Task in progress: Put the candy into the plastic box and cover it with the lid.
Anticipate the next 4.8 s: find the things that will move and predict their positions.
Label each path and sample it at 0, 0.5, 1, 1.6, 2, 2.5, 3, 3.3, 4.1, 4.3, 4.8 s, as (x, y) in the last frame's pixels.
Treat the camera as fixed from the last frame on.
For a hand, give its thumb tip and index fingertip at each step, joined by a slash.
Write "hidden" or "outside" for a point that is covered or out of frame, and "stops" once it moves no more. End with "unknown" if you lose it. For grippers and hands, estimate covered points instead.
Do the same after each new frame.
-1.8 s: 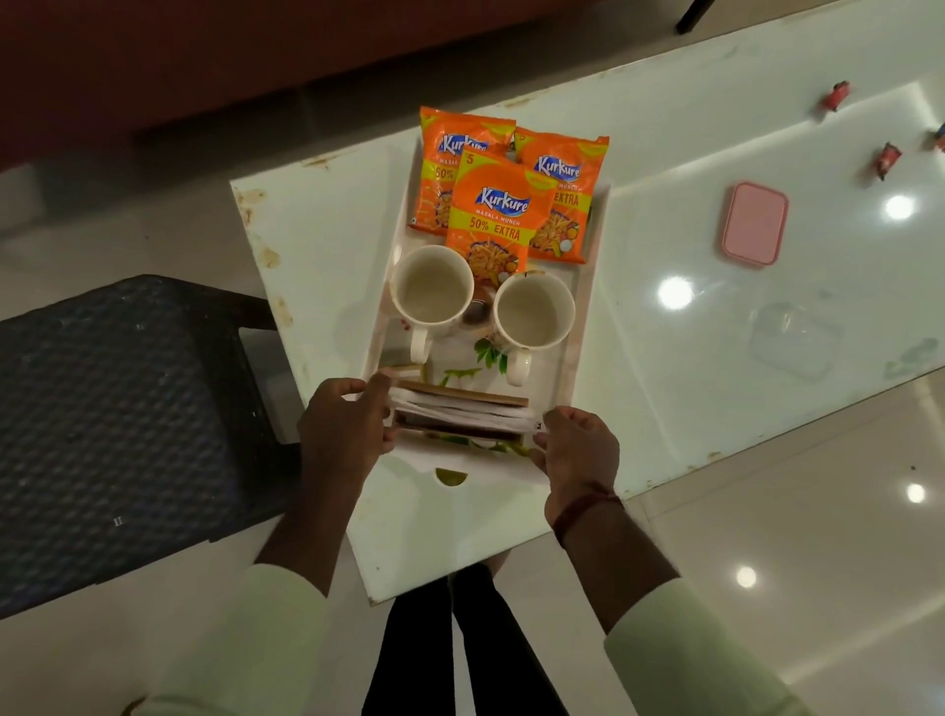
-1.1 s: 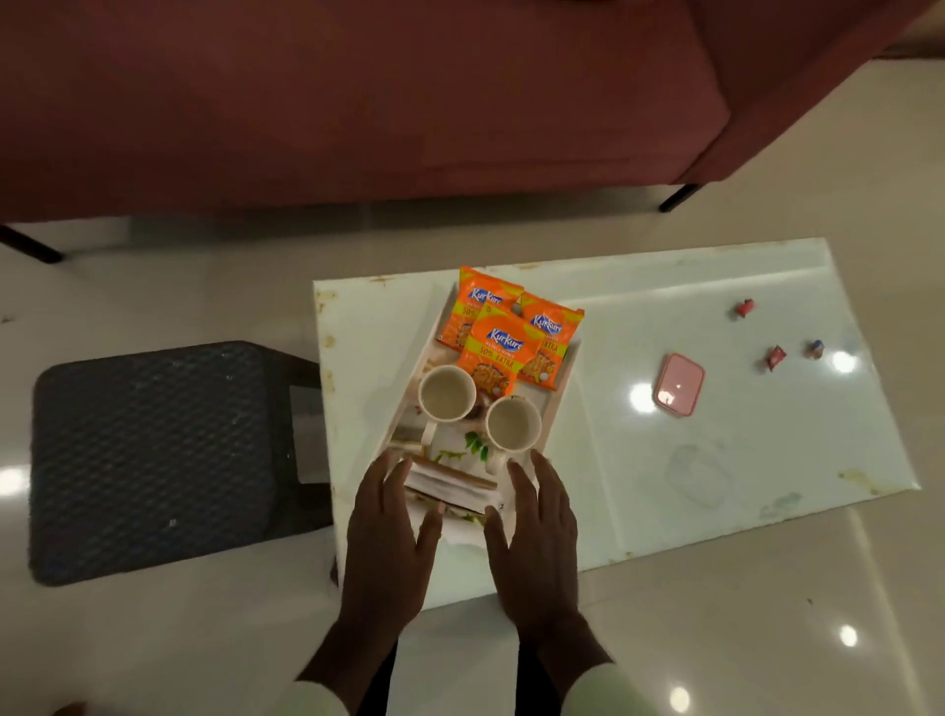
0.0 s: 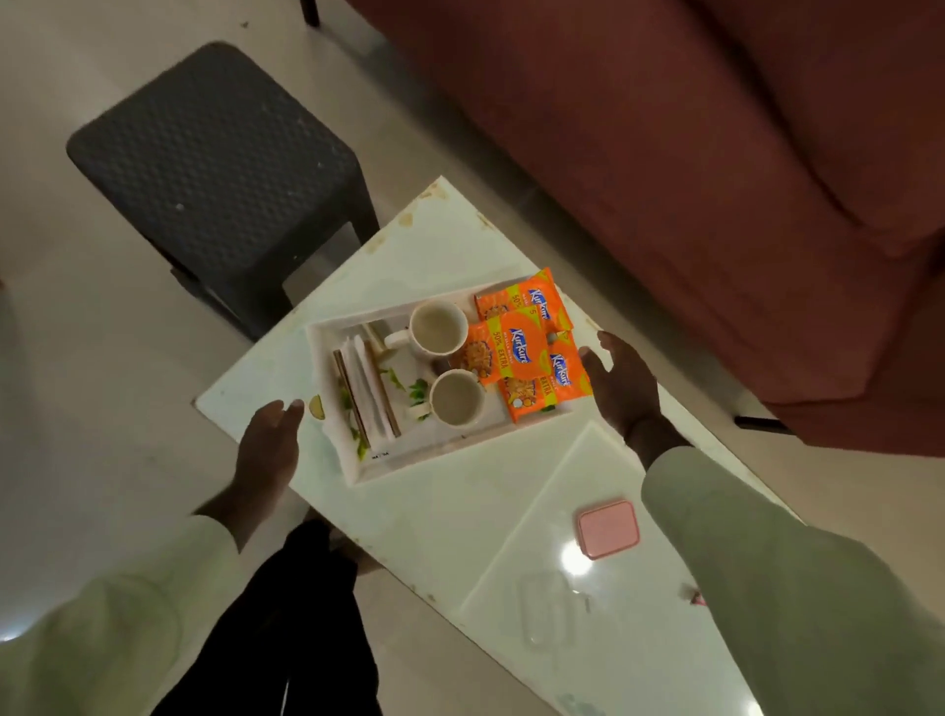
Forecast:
wooden holder with white tissues: (366, 393) (366, 393) (367, 383) (412, 317) (433, 317) stops
white serving tray: (440, 375) (441, 378) (448, 378) (475, 364) (484, 370) stops
left hand: (297, 400)/(294, 414) (315, 415)/(318, 408) (314, 395)/(319, 395) (367, 292)/(373, 292) (393, 285)/(396, 287) (395, 281)/(394, 283) (394, 270)/(386, 250) (437, 337)/(448, 277) (452, 513)/(478, 400) (466, 532)/(496, 414) outside/(686, 599)
right hand: (583, 351)/(601, 337) (576, 314)/(563, 336) (575, 339)/(567, 348) (602, 422)/(594, 421) (598, 440)/(583, 439) (593, 439)/(576, 443) (605, 458)/(597, 454) (593, 477)/(649, 466) (565, 616)/(674, 588) (576, 640)/(690, 612) outside

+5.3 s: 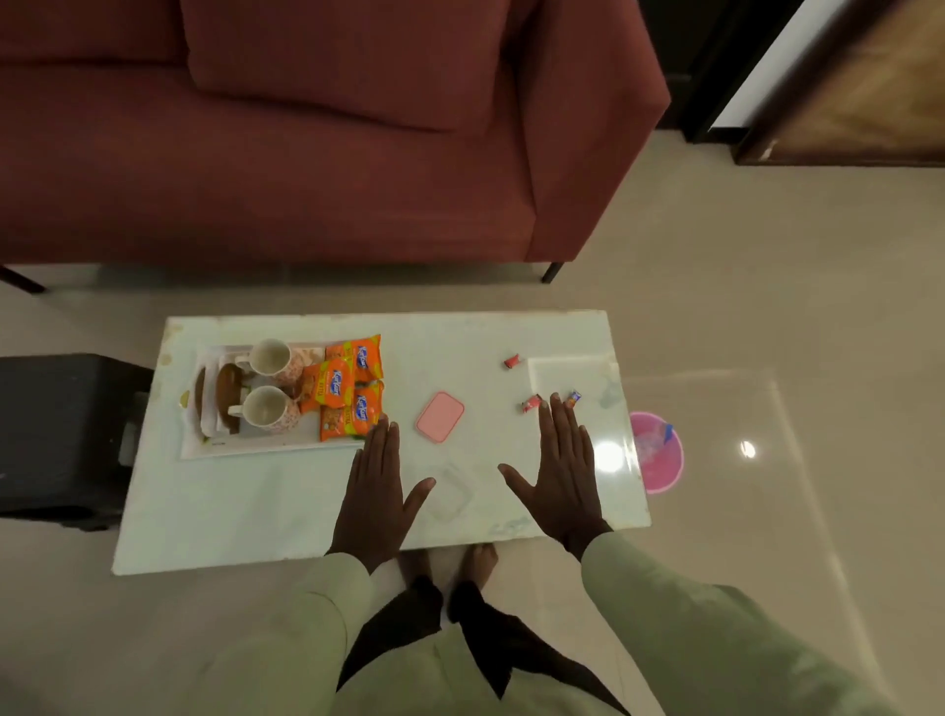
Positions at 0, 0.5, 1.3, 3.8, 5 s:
clear plastic box: (446, 492) (446, 492) (446, 492) (470, 467) (460, 478)
left hand: (431, 476)/(393, 423) (472, 499)/(430, 448) (489, 475)/(459, 425) (479, 484)/(454, 431) (469, 493)/(440, 438)
right hand: (505, 463)/(545, 403) (498, 447)/(537, 412) (513, 410)/(566, 381) (472, 392)/(456, 403) (455, 430)/(440, 425)

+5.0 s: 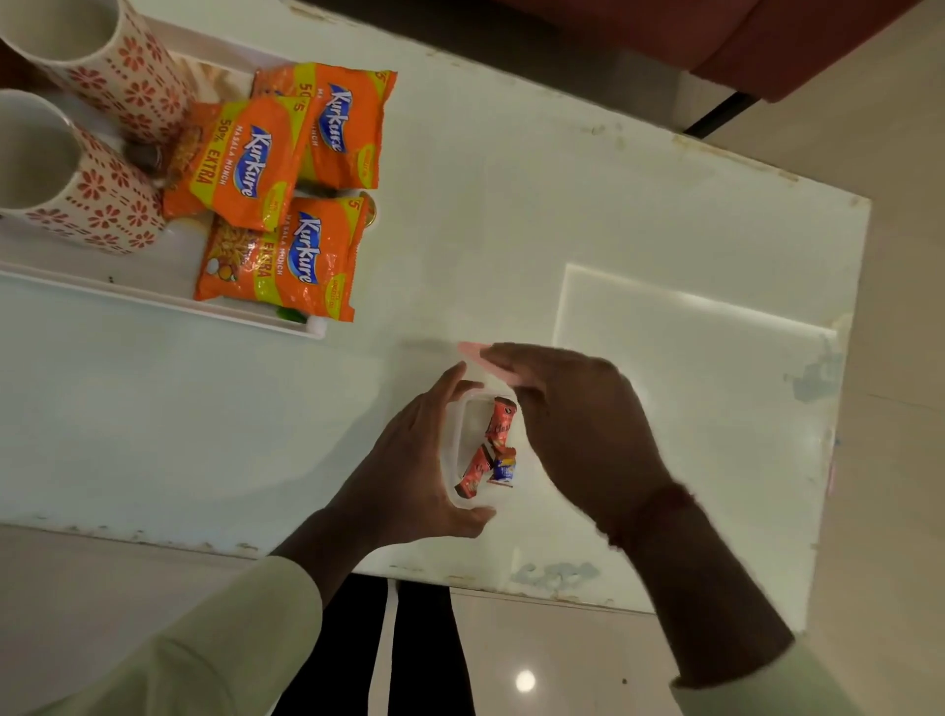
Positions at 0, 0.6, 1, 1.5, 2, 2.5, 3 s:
pink plastic lid: (495, 365) (504, 448) (499, 449) (500, 453) (495, 454) (492, 450) (459, 308)
left hand: (506, 516)/(471, 372) (499, 518)/(481, 389) (481, 535)/(473, 386) (475, 393)/(475, 393) (469, 392)/(470, 394) (463, 466)/(450, 449) (415, 336)/(412, 333)
right hand: (520, 376)/(485, 351) (513, 511)/(484, 444) (498, 518)/(483, 446) (465, 517)/(491, 443) (549, 404)/(536, 412) (515, 478)/(518, 476) (482, 349)/(485, 350)

